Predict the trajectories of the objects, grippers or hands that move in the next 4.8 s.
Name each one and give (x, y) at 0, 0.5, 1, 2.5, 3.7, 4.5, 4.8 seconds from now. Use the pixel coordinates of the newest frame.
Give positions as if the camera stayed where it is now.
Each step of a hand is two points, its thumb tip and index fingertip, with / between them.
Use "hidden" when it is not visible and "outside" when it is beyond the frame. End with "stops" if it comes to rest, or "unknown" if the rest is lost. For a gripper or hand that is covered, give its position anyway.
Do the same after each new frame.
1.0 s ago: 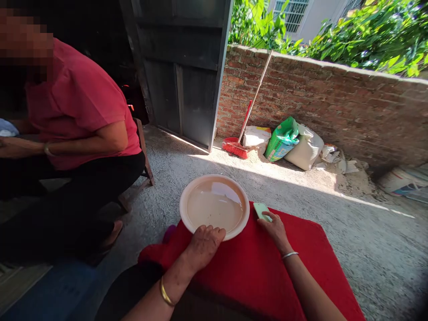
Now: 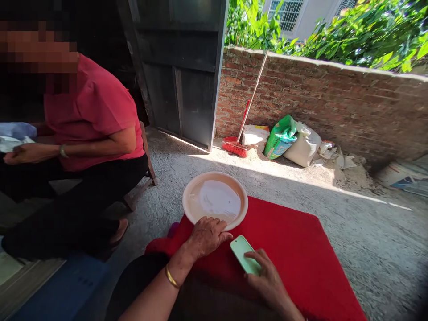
light green scrub brush: (245, 255) (255, 261) (339, 289) (352, 294) (291, 236) (302, 214) (252, 205)
left hand: (232, 236)/(224, 230) (228, 230)/(222, 229) stops
right hand: (251, 269)/(247, 254) (258, 281)/(256, 264) (322, 288)/(326, 286) (336, 290)/(346, 291) (292, 245)/(294, 235) (294, 214)/(301, 213) (248, 211)/(251, 204)

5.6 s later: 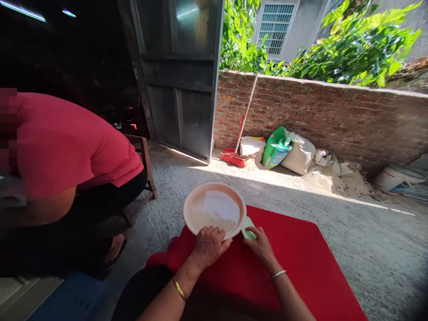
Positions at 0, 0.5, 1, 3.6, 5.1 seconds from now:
light green scrub brush: (248, 229) (245, 250) hidden outside (302, 283)
right hand: (247, 238)/(247, 230) (246, 263)/(245, 252) unknown

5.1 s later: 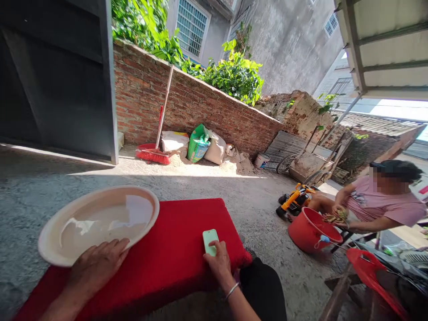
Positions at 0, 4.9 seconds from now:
left hand: (125, 246)/(130, 247) (135, 243)/(131, 245)

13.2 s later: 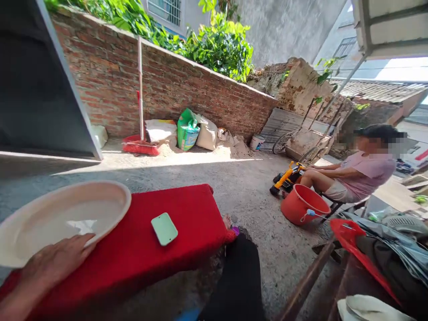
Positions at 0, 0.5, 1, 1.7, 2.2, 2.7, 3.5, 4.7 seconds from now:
light green scrub brush: (164, 229) (164, 229) (164, 229) (213, 209) (139, 250) (173, 231) (156, 268) (226, 242)

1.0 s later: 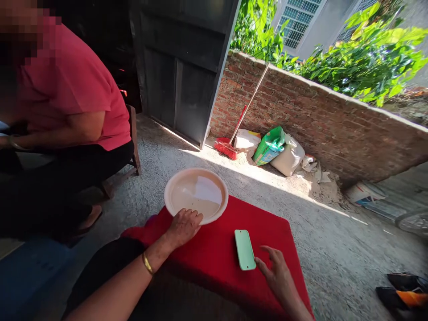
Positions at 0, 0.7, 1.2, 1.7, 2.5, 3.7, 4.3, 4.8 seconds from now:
light green scrub brush: (245, 250) (299, 265) (223, 255) (251, 258) (232, 290) outside outside outside

